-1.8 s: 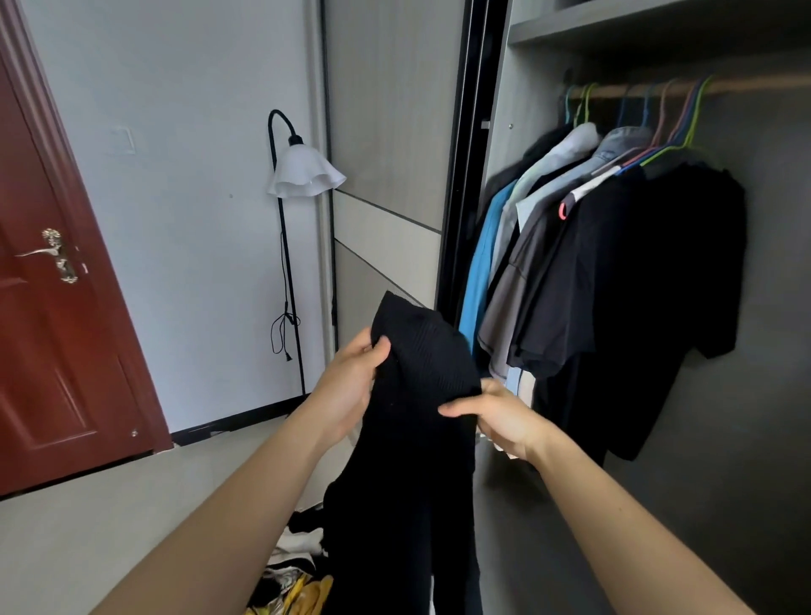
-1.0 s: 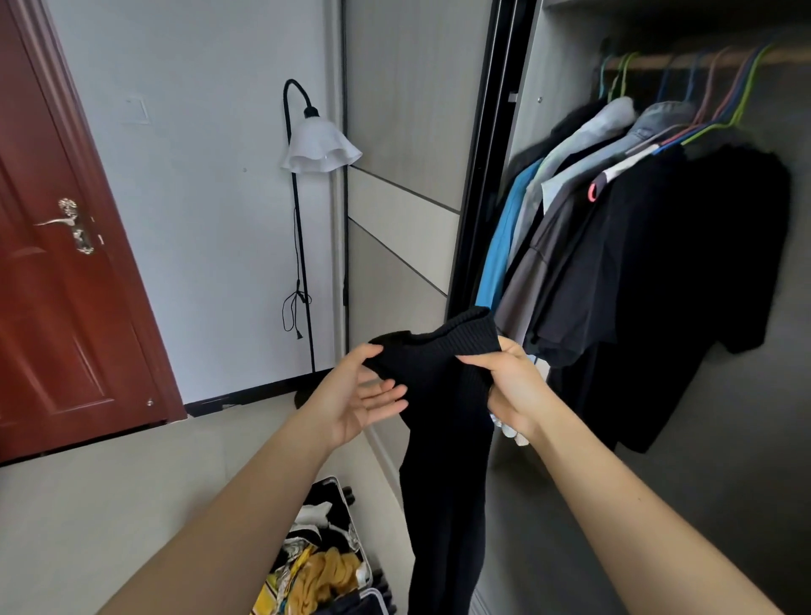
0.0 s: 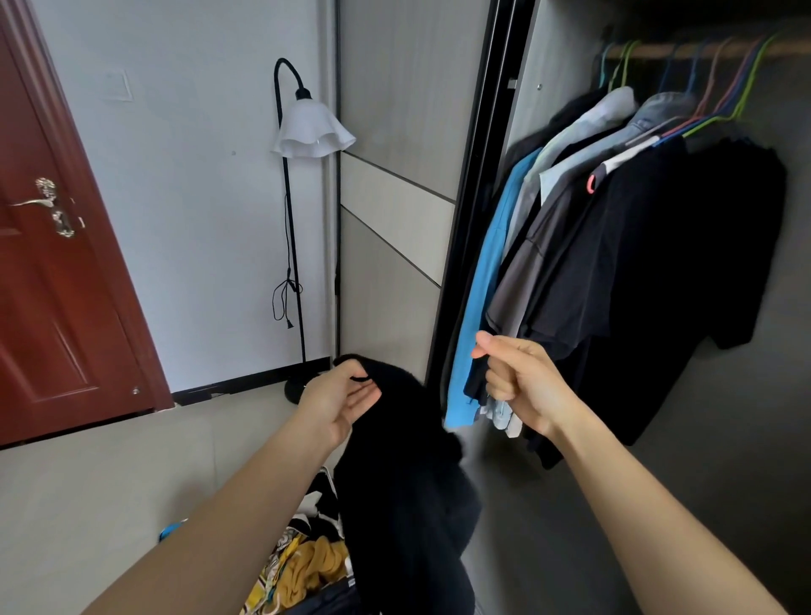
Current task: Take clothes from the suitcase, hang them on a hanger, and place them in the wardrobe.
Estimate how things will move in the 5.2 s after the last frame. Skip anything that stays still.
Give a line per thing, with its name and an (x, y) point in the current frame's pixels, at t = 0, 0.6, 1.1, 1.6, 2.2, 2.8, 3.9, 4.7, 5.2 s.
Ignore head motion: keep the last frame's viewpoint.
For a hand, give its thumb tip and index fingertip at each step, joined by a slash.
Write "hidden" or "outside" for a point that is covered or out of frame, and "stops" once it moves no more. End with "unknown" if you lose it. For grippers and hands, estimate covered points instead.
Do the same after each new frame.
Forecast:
black turtleneck sweater: (405, 488) (344, 481) (365, 555) (417, 581) (473, 491) (599, 425) (705, 338) (633, 349) (554, 414)
mint green wire hanger: hidden hidden hidden hidden hidden hidden outside outside (696, 320)
left hand: (370, 377)/(370, 374) (349, 378)/(356, 373) (334, 458)/(337, 450) (415, 465)/(419, 462) (422, 458)/(434, 457) (586, 321)/(585, 322) (757, 263)/(753, 260) (672, 260)/(645, 270) (597, 299)/(584, 304)
right hand: (473, 341)/(468, 357) (400, 405)/(398, 406) (374, 392)/(368, 402) (489, 493)/(484, 487) (504, 462)/(516, 457) (636, 348)/(626, 348) outside outside (750, 285)/(772, 309)

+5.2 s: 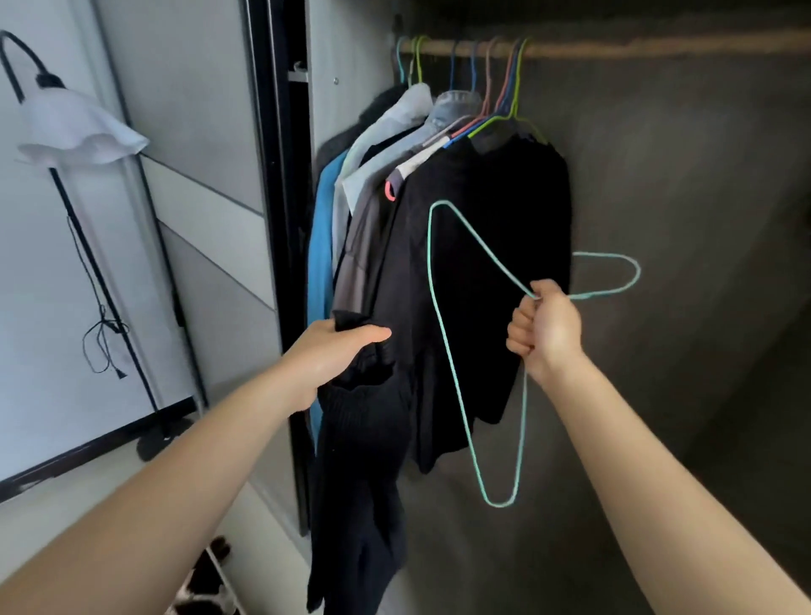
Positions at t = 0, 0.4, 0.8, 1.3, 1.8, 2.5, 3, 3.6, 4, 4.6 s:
black turtleneck sweater: (361, 476) (292, 519) (261, 531) (264, 476) (261, 486) (300, 450) (330, 457) (311, 468) (312, 444) (438, 476)
mint green wire hanger: (494, 330) (422, 232) (273, 327) (255, 370) (234, 382) (283, 394) (297, 333) (302, 332) (270, 320) (365, 308)
left hand: (392, 329)/(385, 334) (317, 331)/(315, 354) (246, 339)/(249, 363) (170, 343)/(166, 354) (16, 257)/(124, 312) (194, 389)/(182, 371) (165, 413)/(168, 378) (236, 323)/(201, 370) (202, 321)/(175, 358) (353, 379)/(346, 394)
right hand: (534, 287)/(548, 313) (472, 227)/(490, 268) (349, 308)/(365, 349) (324, 334)/(355, 375) (308, 347)/(348, 376) (283, 369)/(318, 373) (297, 309)/(305, 321) (296, 304)/(321, 326) (401, 347)/(387, 326) (395, 375)/(375, 370)

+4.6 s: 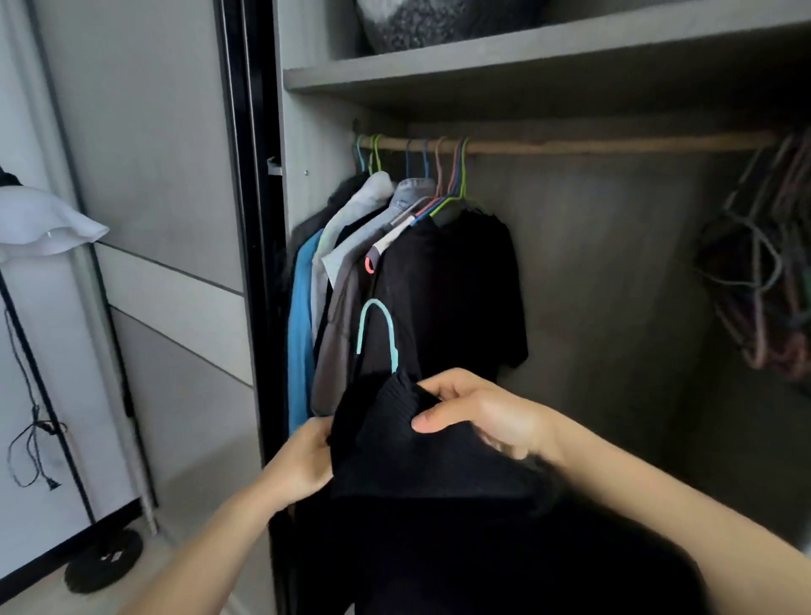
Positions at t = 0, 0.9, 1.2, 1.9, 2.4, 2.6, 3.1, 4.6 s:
black turtleneck sweater: (444, 533) (499, 314) (477, 292) (481, 307) stops
mint green wire hanger: (393, 374) (541, 155) (521, 139) (479, 172) stops
left hand: (359, 443)/(353, 459) (419, 239)/(423, 206) (409, 244)/(425, 209) (418, 244)/(424, 217) (331, 389)/(322, 354) (203, 589)/(205, 546) outside outside
right hand: (414, 431)/(392, 429) (519, 195)/(527, 204) (503, 176)/(504, 179) (464, 204)/(475, 215) (380, 362)/(391, 363) (298, 518)/(310, 504) outside outside

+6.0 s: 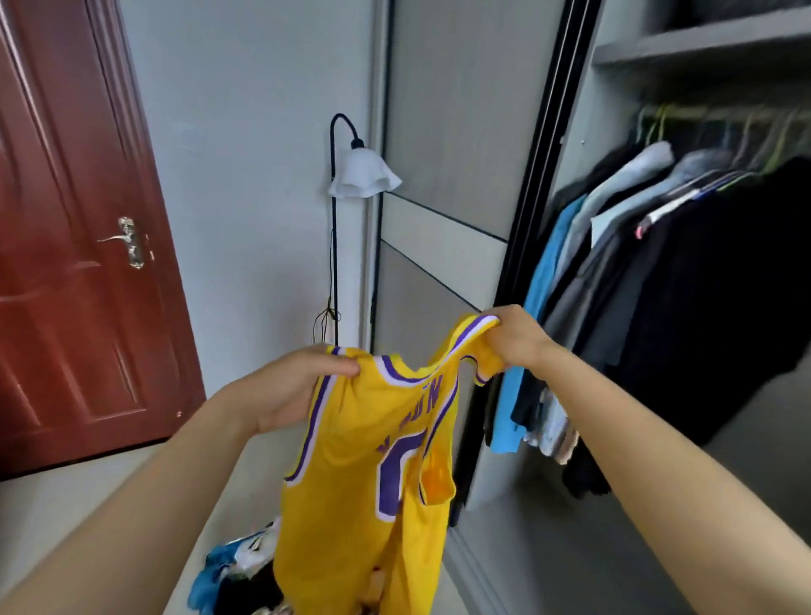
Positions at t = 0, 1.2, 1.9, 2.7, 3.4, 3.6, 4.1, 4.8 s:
yellow Lakers jersey: (374, 476) (622, 414) (597, 404) (745, 385) (736, 350) (718, 349) (679, 371) (621, 403)
mint green wire hanger: hidden hidden hidden outside outside outside outside (760, 271)
left hand: (367, 394)/(384, 383) (682, 284)/(681, 286) (575, 263)/(579, 260) (689, 263)/(695, 260) (784, 251)/(789, 253) (758, 246)/(758, 251) (724, 253)/(730, 259) (685, 255)/(688, 254)
right hand: (488, 349)/(476, 347) (718, 330)/(683, 329) (705, 328)/(705, 324) outside outside outside outside (785, 285)/(791, 307)

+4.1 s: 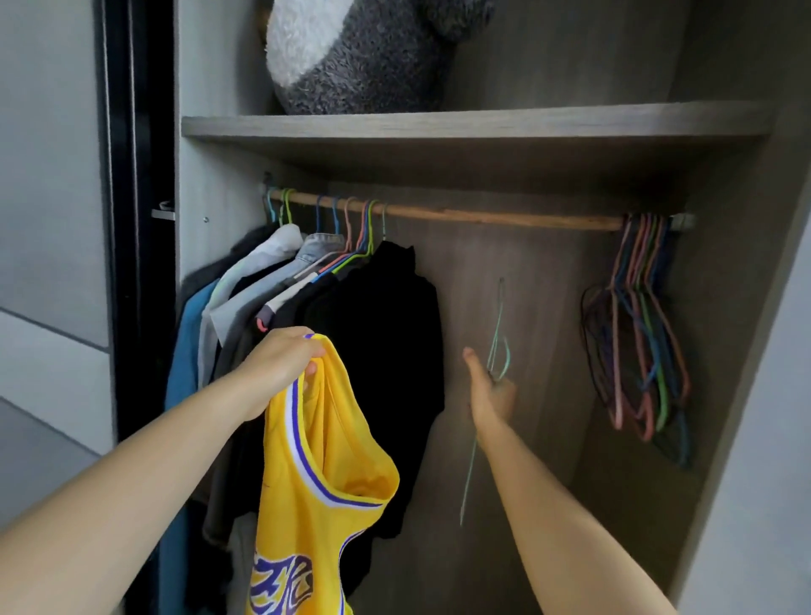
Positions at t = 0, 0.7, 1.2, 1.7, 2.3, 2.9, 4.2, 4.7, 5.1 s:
yellow Lakers jersey: (317, 495) (249, 590) outside (217, 597) (247, 614) (247, 597) (412, 439) (430, 379) (401, 377)
mint green wire hanger: (488, 387) (333, 377) (306, 464) (304, 423) (282, 416) (250, 400) (426, 289) (430, 241) (408, 250)
left hand: (319, 349)/(319, 358) (267, 364)/(264, 366) (76, 408)/(88, 405) (99, 432)/(122, 387) (176, 415)/(131, 447) (153, 394)/(103, 429) (332, 340)/(336, 295) (311, 305)/(325, 282) (315, 318)/(325, 295)
right hand: (468, 348)/(473, 385) (369, 378)/(373, 406) (304, 444)/(342, 471) (296, 377)/(319, 416) (271, 354)/(294, 401) (385, 431)/(384, 416) (419, 296)/(421, 304) (422, 248)/(421, 251) (400, 259)/(402, 260)

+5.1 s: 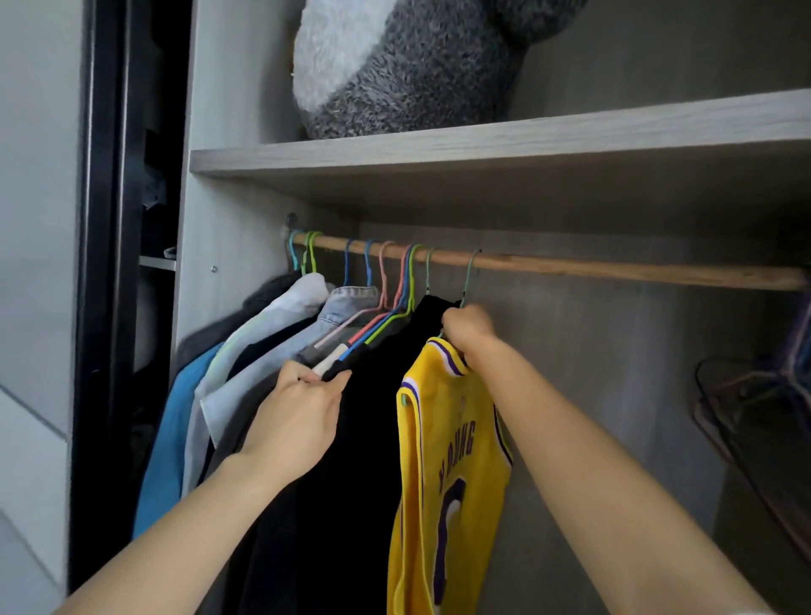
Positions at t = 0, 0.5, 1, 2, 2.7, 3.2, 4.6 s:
yellow Lakers jersey: (450, 482) (443, 477) (417, 510) stops
mint green wire hanger: (461, 311) (450, 315) (437, 329) hidden hidden hidden hidden
left hand: (336, 404)/(350, 372) (357, 408)/(364, 375) outside unknown
right hand: (449, 321)/(450, 320) (437, 316)/(443, 334) (213, 560)/(214, 517) unknown

